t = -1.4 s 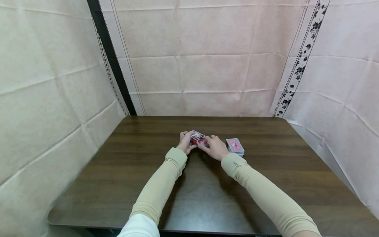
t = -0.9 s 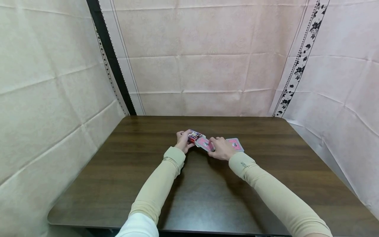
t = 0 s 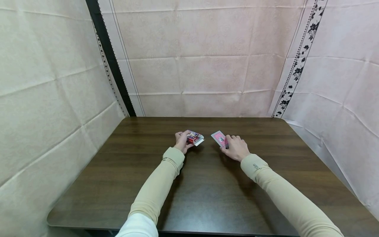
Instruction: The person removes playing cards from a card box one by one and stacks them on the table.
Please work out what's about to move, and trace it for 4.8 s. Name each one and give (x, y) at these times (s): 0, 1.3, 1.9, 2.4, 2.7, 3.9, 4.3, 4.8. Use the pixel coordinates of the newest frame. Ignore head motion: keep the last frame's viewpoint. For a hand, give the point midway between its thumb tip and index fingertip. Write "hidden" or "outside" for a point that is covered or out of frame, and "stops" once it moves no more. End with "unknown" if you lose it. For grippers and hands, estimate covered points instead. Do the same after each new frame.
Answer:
pink-backed playing card: (220, 139) (232, 142) (230, 143) (234, 145) (234, 145) hidden hidden hidden
pink-backed playing card: hidden hidden hidden hidden hidden (217, 138) (229, 140) (230, 144)
right hand: (223, 144) (234, 148) (227, 142) (197, 142) (196, 142) (220, 142) (231, 144) (232, 145)

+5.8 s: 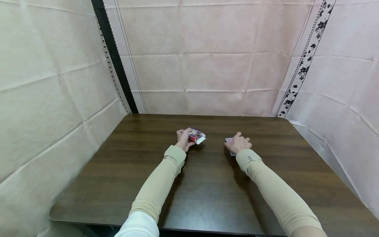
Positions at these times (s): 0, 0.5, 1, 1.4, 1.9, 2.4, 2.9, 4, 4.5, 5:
pink-backed playing card: (229, 141) (232, 142) (234, 144) stops
right hand: (231, 140) (228, 141) (229, 137) (202, 138) (196, 139) (198, 141) stops

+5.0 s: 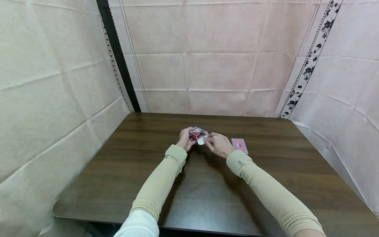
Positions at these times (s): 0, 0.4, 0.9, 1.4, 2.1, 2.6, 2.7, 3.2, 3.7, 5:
pink-backed playing card: hidden hidden hidden hidden hidden (203, 138) (203, 138) (202, 139) (211, 137) (237, 139)
left hand: (194, 129) (195, 128) (197, 127) (199, 128) (198, 127) (194, 126) (194, 126) (190, 128) (184, 127) (187, 129)
right hand: (202, 141) (203, 141) (205, 137) (205, 135) (205, 136) (205, 140) (204, 140) (203, 141) (211, 138) (236, 139)

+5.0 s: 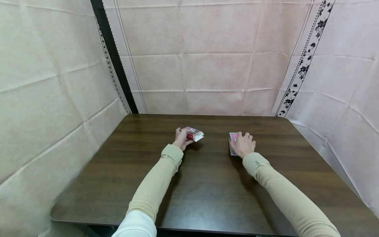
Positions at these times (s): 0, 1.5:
playing card box: (194, 134) (207, 143)
left hand: (184, 129) (203, 139)

